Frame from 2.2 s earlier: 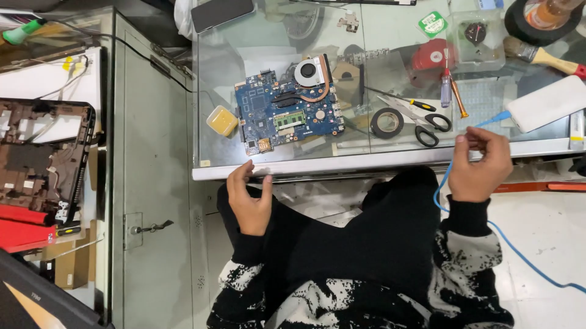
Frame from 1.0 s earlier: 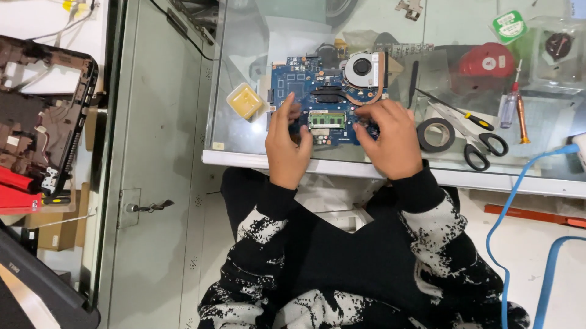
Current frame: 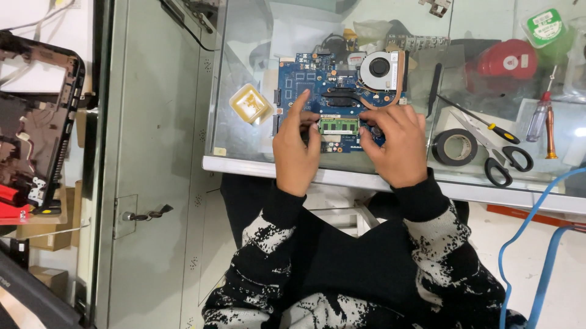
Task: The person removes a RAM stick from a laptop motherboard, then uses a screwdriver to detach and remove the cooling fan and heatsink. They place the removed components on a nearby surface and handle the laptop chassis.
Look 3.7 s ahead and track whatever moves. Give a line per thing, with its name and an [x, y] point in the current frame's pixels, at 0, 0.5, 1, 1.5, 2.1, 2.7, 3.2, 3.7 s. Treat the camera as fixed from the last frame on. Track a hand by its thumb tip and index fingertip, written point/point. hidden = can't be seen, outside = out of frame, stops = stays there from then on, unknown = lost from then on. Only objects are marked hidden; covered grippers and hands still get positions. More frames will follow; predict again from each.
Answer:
green RAM stick: [339, 126] [338, 125] [338, 125] [339, 124] [335, 122] [345, 126] [376, 194] [383, 226]
left hand: [311, 126]/[305, 92] [314, 127]/[302, 92] [315, 128]/[304, 89] [315, 128]/[303, 88] [316, 127]/[299, 86] [335, 133]/[336, 118] [348, 204]/[353, 183] [355, 247]/[363, 220]
right hand: [362, 128]/[361, 118] [361, 129]/[359, 115] [360, 128]/[356, 117] [359, 131]/[359, 113] [350, 128]/[349, 120] [367, 123]/[358, 116] [400, 202]/[406, 171] [409, 238]/[419, 204]

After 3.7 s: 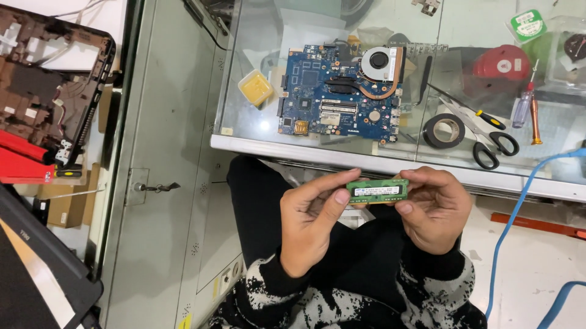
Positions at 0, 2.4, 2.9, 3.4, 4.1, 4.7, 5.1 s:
right hand: [400, 203]/[411, 174] [344, 188]/[345, 184] [334, 199]/[332, 189] [382, 229]/[382, 214] [534, 135]/[541, 131] [414, 93]/[413, 53] [413, 89]/[408, 54]

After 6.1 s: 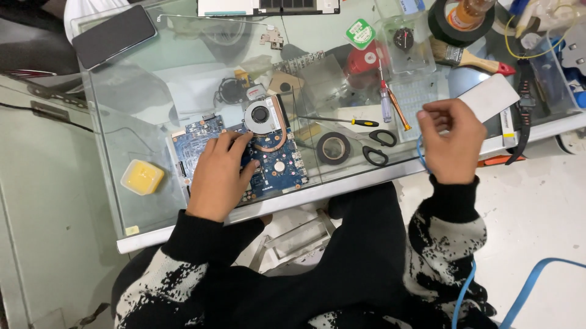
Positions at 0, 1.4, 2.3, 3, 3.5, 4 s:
screwdriver with clear and red handle: [385, 98] [294, 100] [294, 119] [294, 123] [287, 119] [290, 118]
left hand: [254, 162]/[250, 133] [266, 169]/[257, 133] [264, 168]/[255, 133] [263, 171]/[254, 136] [259, 172]/[253, 136] [254, 173]/[253, 137]
right hand: [422, 112]/[426, 111] [287, 102]/[292, 89] [283, 123]/[296, 114] [287, 128]/[296, 116] [284, 127]/[286, 115] [282, 129]/[305, 106]

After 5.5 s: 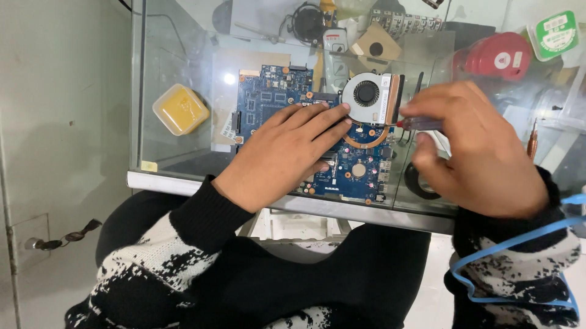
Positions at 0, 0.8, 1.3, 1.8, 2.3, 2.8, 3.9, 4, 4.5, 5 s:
screwdriver with clear and red handle: [407, 124] [424, 121] [421, 126] [429, 122] [452, 107] [447, 59] [421, 55] stops
left hand: [322, 164]/[349, 123] [325, 164]/[350, 124] [324, 165]/[350, 124] [357, 140]/[369, 114] [373, 123]/[368, 116] [314, 61]/[312, 64] [348, 117]/[351, 124] [349, 114]/[351, 121] [355, 114]/[351, 121] [346, 123]/[346, 87]
right hand: [423, 131]/[412, 104] [429, 126]/[422, 97] [431, 129]/[418, 102] [423, 120]/[423, 88] [445, 102]/[461, 77] [449, 70]/[458, 67] [389, 106]/[390, 98] [387, 108]/[388, 98] [371, 125]/[374, 113] [363, 121]/[369, 120]

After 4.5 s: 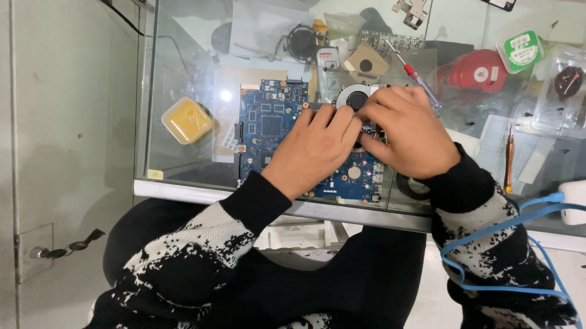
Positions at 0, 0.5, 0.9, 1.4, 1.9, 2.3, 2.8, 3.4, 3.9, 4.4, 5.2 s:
silver laptop cooling fan: [357, 100] [354, 100] [354, 95] [358, 90] [356, 112] [347, 119] [347, 119] [341, 107] [339, 109] [328, 100] [324, 101]
left hand: [347, 124]/[344, 130] [339, 132]/[338, 100] [340, 132]/[337, 100] [349, 126]/[343, 68] [355, 122]/[351, 77] [336, 128]/[336, 92] [333, 125]/[339, 99] [335, 127]/[329, 81] [332, 127]/[324, 94] [323, 122]/[314, 85] [323, 124]/[308, 86]
right hand: [362, 134]/[365, 123] [355, 130]/[361, 129] [362, 125]/[363, 123] [382, 98]/[389, 97] [419, 80]/[424, 77] [418, 92]/[419, 79] [371, 124]/[377, 72] [378, 123]/[367, 121] [382, 114]/[376, 100] [363, 131]/[362, 114] [368, 123]/[364, 118]

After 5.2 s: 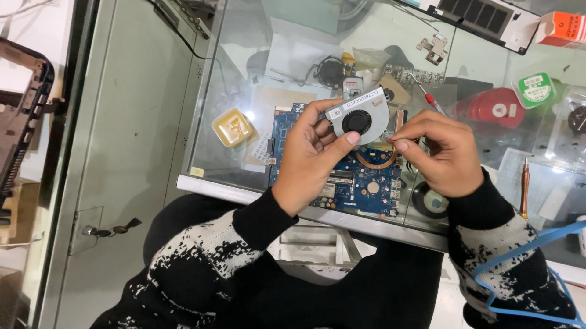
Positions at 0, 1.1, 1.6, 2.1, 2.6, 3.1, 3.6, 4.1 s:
silver laptop cooling fan: [359, 118] [379, 148] [374, 139] [372, 138] [376, 138] [371, 124] [367, 125] [369, 134]
left hand: [357, 137]/[346, 105] [359, 144]/[367, 111] [358, 146]/[359, 110] [356, 144]/[358, 111] [355, 139]/[363, 115] [344, 122]/[345, 117] [353, 145]/[340, 95] [359, 148]/[351, 94]
right hand: [395, 141]/[391, 137] [400, 157]/[405, 154] [411, 151]/[415, 122] [401, 150]/[413, 130] [403, 146]/[414, 139] [385, 154]/[390, 148] [391, 145]/[406, 129] [390, 164]/[411, 121]

